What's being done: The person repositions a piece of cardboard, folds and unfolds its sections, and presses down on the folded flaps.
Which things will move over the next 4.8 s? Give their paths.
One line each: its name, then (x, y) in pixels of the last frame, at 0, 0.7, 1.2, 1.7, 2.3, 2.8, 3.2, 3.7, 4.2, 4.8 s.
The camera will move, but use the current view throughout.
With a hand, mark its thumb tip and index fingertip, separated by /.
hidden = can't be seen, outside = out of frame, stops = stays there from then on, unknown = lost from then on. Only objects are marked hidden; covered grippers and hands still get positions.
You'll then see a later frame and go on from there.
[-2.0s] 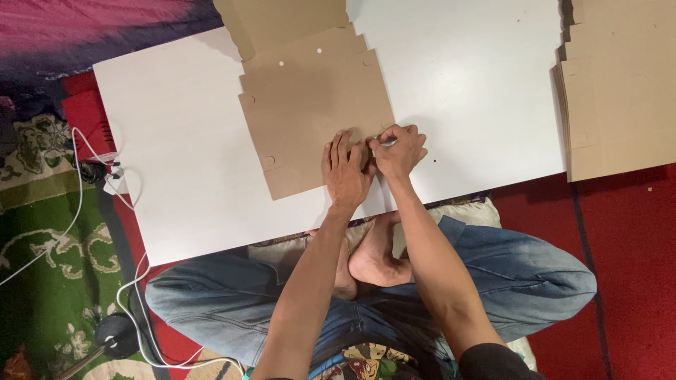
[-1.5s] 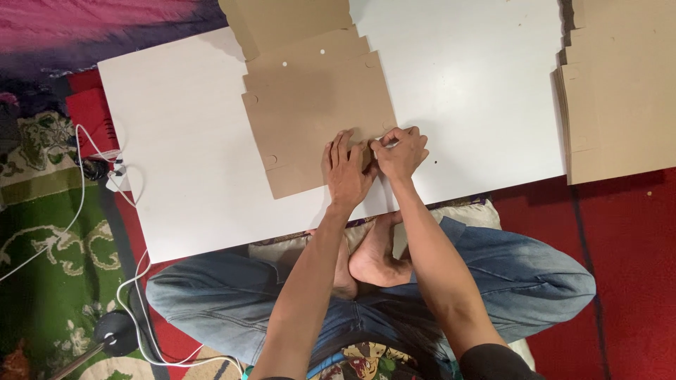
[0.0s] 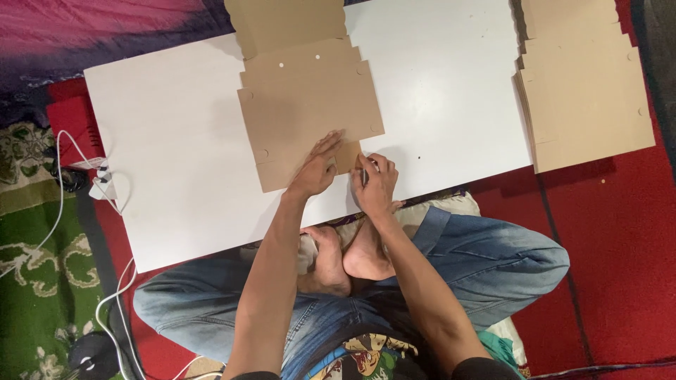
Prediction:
left hand: (335, 166)/(344, 141) (334, 168)/(345, 140) (332, 168)/(342, 140) (334, 164)/(344, 140) (337, 161)/(345, 139) (344, 156)/(346, 137) (352, 153)/(349, 144) (349, 169)/(354, 152) (351, 173)/(364, 148) (356, 172)/(365, 148)
right hand: (354, 170)/(358, 157) (342, 174)/(359, 155) (342, 171)/(358, 154) (339, 173)/(358, 154) (343, 171)/(358, 158) (344, 168)/(358, 158) (350, 165)/(360, 157) (357, 163)/(363, 156) (360, 162)/(372, 153) (363, 165)/(389, 148)

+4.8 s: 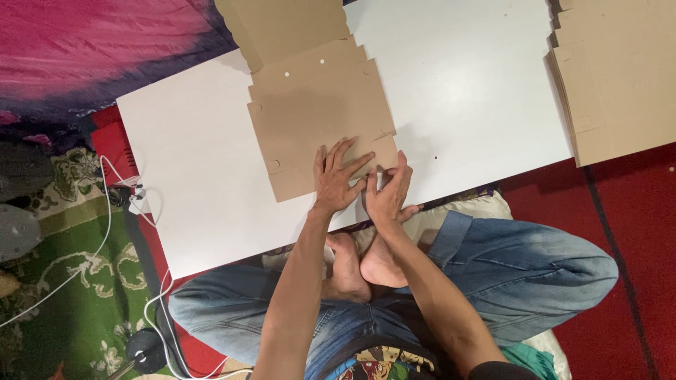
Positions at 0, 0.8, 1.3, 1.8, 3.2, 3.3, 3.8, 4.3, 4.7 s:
flat brown cardboard box blank: (304, 70) (304, 70) (304, 72) (304, 72) (355, 97) (370, 103) (406, 119) (411, 123) (412, 124)
left hand: (366, 179)/(375, 155) (367, 171)/(374, 154) (372, 174)/(374, 155) (373, 174)/(375, 156) (352, 199)/(348, 177) (354, 196)/(348, 175) (358, 189)/(353, 176) (344, 187)/(350, 176) (354, 211)/(343, 183)
right hand: (373, 172)/(399, 153) (380, 164)/(403, 152) (380, 165)/(396, 152) (378, 168)/(392, 156) (343, 241)/(351, 218) (323, 246)/(341, 220) (318, 234)/(322, 218) (335, 227)/(333, 214) (406, 197)/(410, 172)

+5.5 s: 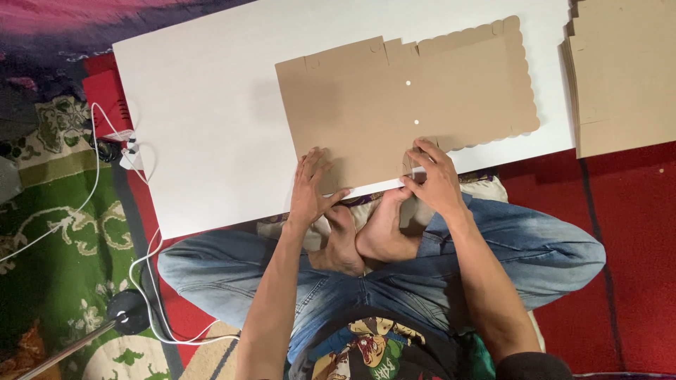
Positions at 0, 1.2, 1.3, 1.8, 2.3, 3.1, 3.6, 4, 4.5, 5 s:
left hand: (353, 191)/(335, 163) (349, 189)/(337, 170) (352, 192)/(337, 170) (350, 188)/(333, 168) (350, 189)/(334, 171) (342, 177)/(333, 168) (342, 167)/(335, 165) (344, 164)/(331, 164) (344, 159)/(328, 158) (344, 158)/(318, 149)
right hand: (403, 179)/(407, 154) (407, 174)/(407, 163) (407, 174)/(407, 163) (408, 173)/(411, 162) (407, 172)/(409, 159) (399, 166)/(403, 154) (389, 155)/(402, 148) (383, 150)/(402, 148) (383, 145)/(402, 146) (387, 145)/(403, 139)

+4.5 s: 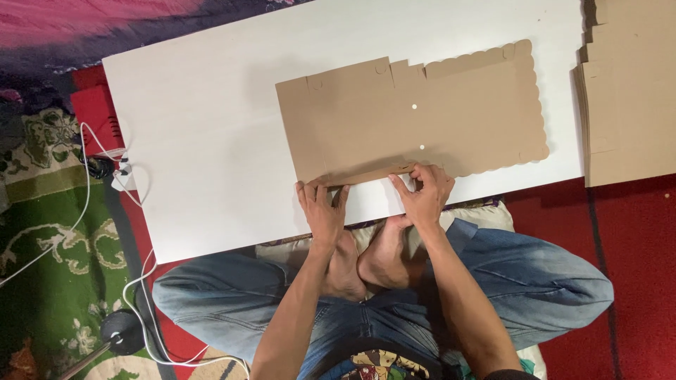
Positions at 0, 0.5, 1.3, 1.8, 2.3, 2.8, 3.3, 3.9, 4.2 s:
left hand: (347, 186)/(331, 184) (348, 184)/(321, 175) (348, 182)/(335, 174) (348, 181)/(337, 176) (333, 185)/(335, 178) (329, 187)/(334, 178) (330, 186)/(333, 177) (333, 186)/(333, 179) (340, 184)/(333, 179)
right hand: (389, 175)/(409, 176) (392, 172)/(410, 167) (394, 171)/(410, 168) (392, 169)/(397, 168) (401, 168)/(399, 167) (414, 168)/(399, 165) (415, 169)/(401, 162) (410, 170)/(400, 163) (399, 173)/(399, 165)

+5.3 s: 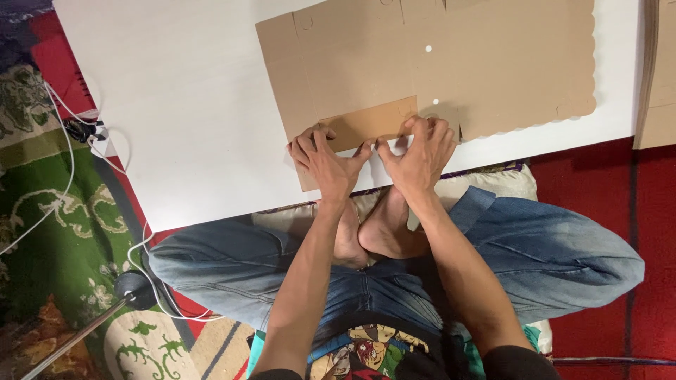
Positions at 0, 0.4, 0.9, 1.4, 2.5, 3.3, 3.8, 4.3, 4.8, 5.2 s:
left hand: (369, 144)/(334, 136) (351, 149)/(325, 134) (330, 155)/(325, 131) (328, 156)/(324, 131) (364, 149)/(336, 133) (360, 149)/(335, 133) (332, 156)/(332, 137) (327, 156)/(332, 136) (340, 153)/(332, 137) (355, 149)/(333, 141)
right hand: (380, 139)/(409, 128) (401, 136)/(411, 125) (422, 131)/(410, 120) (421, 131)/(410, 121) (376, 142)/(409, 123) (391, 142)/(410, 123) (419, 133)/(416, 120) (421, 131)/(417, 122) (403, 138)/(414, 126) (381, 140)/(410, 126)

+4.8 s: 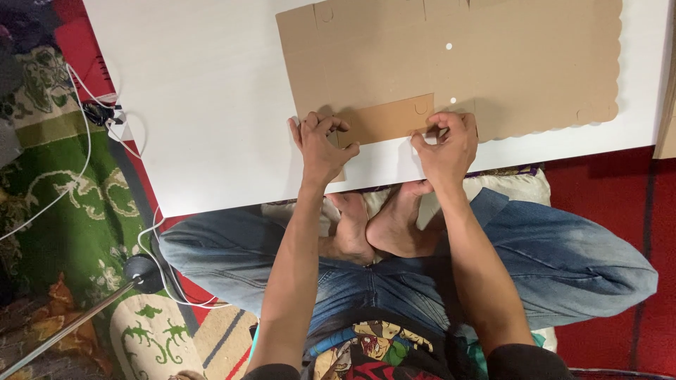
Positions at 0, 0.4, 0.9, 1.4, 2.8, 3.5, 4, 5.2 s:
left hand: (355, 148)/(347, 131) (369, 144)/(348, 135) (377, 144)/(350, 134) (350, 149)/(341, 136) (372, 144)/(350, 138) (380, 143)/(352, 137) (360, 147)/(340, 139) (334, 152)/(329, 137)
right hand: (418, 136)/(430, 123) (397, 136)/(427, 123) (397, 138)/(428, 123) (431, 132)/(431, 124) (404, 134)/(427, 129) (399, 135)/(424, 132) (416, 134)/(432, 129) (436, 129)/(441, 128)

